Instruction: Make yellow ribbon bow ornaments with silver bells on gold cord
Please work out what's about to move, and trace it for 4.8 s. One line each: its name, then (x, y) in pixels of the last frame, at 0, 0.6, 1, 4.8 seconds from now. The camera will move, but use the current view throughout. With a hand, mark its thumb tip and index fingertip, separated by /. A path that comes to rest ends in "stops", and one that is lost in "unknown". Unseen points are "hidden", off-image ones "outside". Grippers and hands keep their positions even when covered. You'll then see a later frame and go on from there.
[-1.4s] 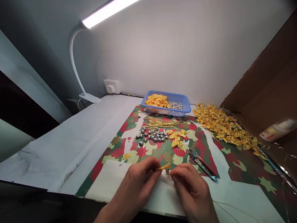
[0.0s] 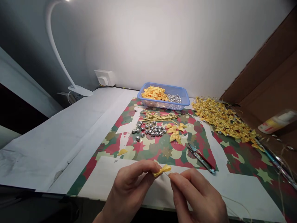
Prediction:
yellow ribbon bow with silver bell: (163, 170) (163, 171) (163, 170) (167, 179)
left hand: (154, 171)/(162, 172) (153, 172)/(161, 173) (154, 172)/(161, 173) (163, 184)/(169, 191)

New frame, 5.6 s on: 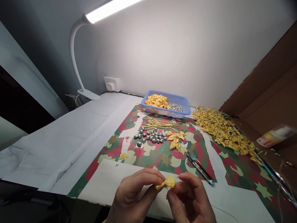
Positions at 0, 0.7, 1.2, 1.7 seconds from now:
yellow ribbon bow with silver bell: (167, 183) (164, 180) (162, 178) (155, 214)
sewing needle with thread: hidden hidden (207, 132) (233, 151)
left hand: (160, 186)/(167, 188) (164, 181)/(174, 188) (164, 173)/(162, 178) (160, 208)/(155, 214)

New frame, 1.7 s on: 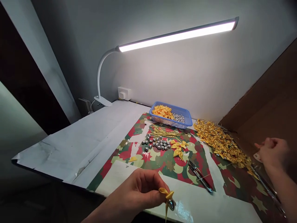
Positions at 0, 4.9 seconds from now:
yellow ribbon bow with silver bell: (168, 198) (175, 192)
left hand: (172, 193)/(168, 198) (172, 190)/(177, 199)
right hand: (268, 137)/(261, 140) (181, 192)/(179, 202)

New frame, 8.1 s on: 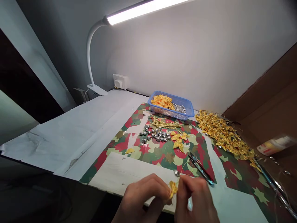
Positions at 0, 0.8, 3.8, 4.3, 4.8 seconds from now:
sewing needle with thread: (182, 168) (182, 175) hidden (190, 180) hidden
left hand: (164, 194)/(172, 210) (169, 186)/(168, 195) unknown
right hand: (183, 180)/(179, 178) (189, 168)/(180, 176) unknown

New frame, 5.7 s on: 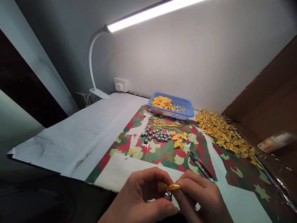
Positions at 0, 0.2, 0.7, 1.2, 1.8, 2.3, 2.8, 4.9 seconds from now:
yellow ribbon bow with silver bell: (169, 188) (170, 190) (171, 201) (170, 196) (168, 188) (170, 185) (174, 203) (167, 165)
left hand: (179, 205)/(177, 193) (175, 185)/(177, 193) (172, 185)/(171, 205) (169, 188)/(171, 187) (169, 200)/(169, 167) (175, 201)/(167, 160) (176, 200)/(177, 167) (158, 133)/(158, 135)
right hand: (175, 191)/(171, 200) (171, 192)/(167, 203) (178, 180)/(172, 185) (174, 191)/(173, 199) (174, 181)/(172, 201) (176, 176)/(173, 196) (178, 192)/(169, 185) (217, 167)/(209, 157)

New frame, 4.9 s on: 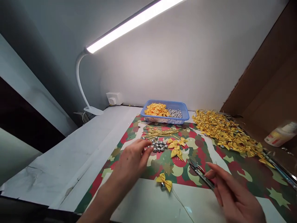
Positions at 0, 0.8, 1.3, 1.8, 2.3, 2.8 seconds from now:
short gold cord: hidden hidden (181, 180) (169, 196) (173, 207) (164, 213)
left hand: (151, 145)/(153, 147) (166, 126)/(164, 121) (186, 183)/(184, 181) (167, 208)/(169, 219) (172, 208)/outside (171, 217)/(168, 222)

